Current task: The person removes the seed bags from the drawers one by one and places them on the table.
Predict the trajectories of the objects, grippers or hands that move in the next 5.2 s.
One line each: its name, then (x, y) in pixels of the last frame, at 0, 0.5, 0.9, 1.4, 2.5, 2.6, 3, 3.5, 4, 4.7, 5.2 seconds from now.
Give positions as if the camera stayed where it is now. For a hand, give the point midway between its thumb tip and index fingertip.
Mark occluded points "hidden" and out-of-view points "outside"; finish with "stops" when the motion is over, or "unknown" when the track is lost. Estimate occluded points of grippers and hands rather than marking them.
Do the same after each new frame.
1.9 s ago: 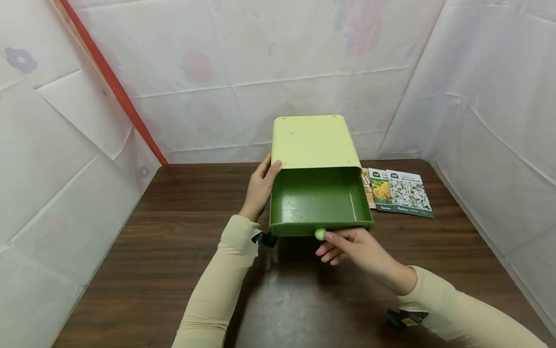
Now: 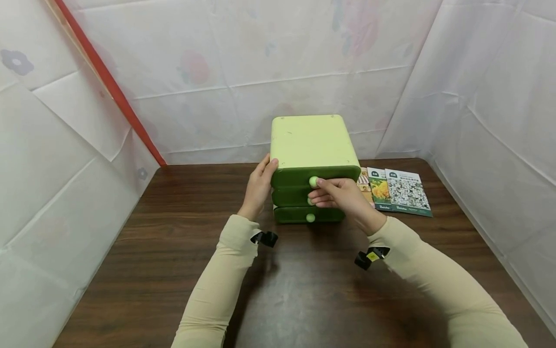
green drawer with round knob: (304, 196) (304, 196) (304, 196) (307, 197) (307, 197) (307, 197) (307, 196) (308, 196) (310, 199) (315, 210) (318, 218)
right hand: (306, 184) (306, 188) (310, 197) (305, 204) (302, 201) (302, 201) (303, 200) (303, 200) (303, 205) (307, 221) (310, 238)

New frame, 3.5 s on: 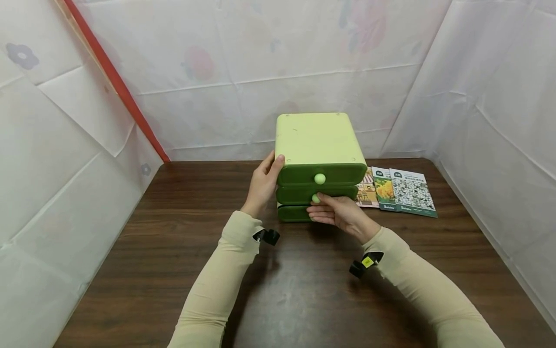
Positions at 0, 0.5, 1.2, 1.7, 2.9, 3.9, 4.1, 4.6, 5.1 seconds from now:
green drawer with round knob: (312, 194) (315, 198) (319, 208) (322, 217) (323, 225) (325, 230) stops
right hand: (307, 199) (307, 203) (311, 220) (314, 237) (313, 253) (325, 215) (322, 208) (314, 207) (308, 208)

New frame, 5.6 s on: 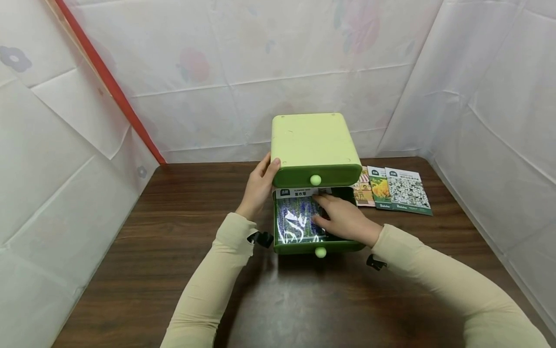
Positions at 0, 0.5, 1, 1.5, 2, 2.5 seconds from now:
lavender seed bag: (300, 217) (300, 216) (300, 216) (301, 216) (302, 216) (311, 211)
right hand: (304, 207) (302, 205) (308, 199) (315, 204) (314, 209) (324, 200)

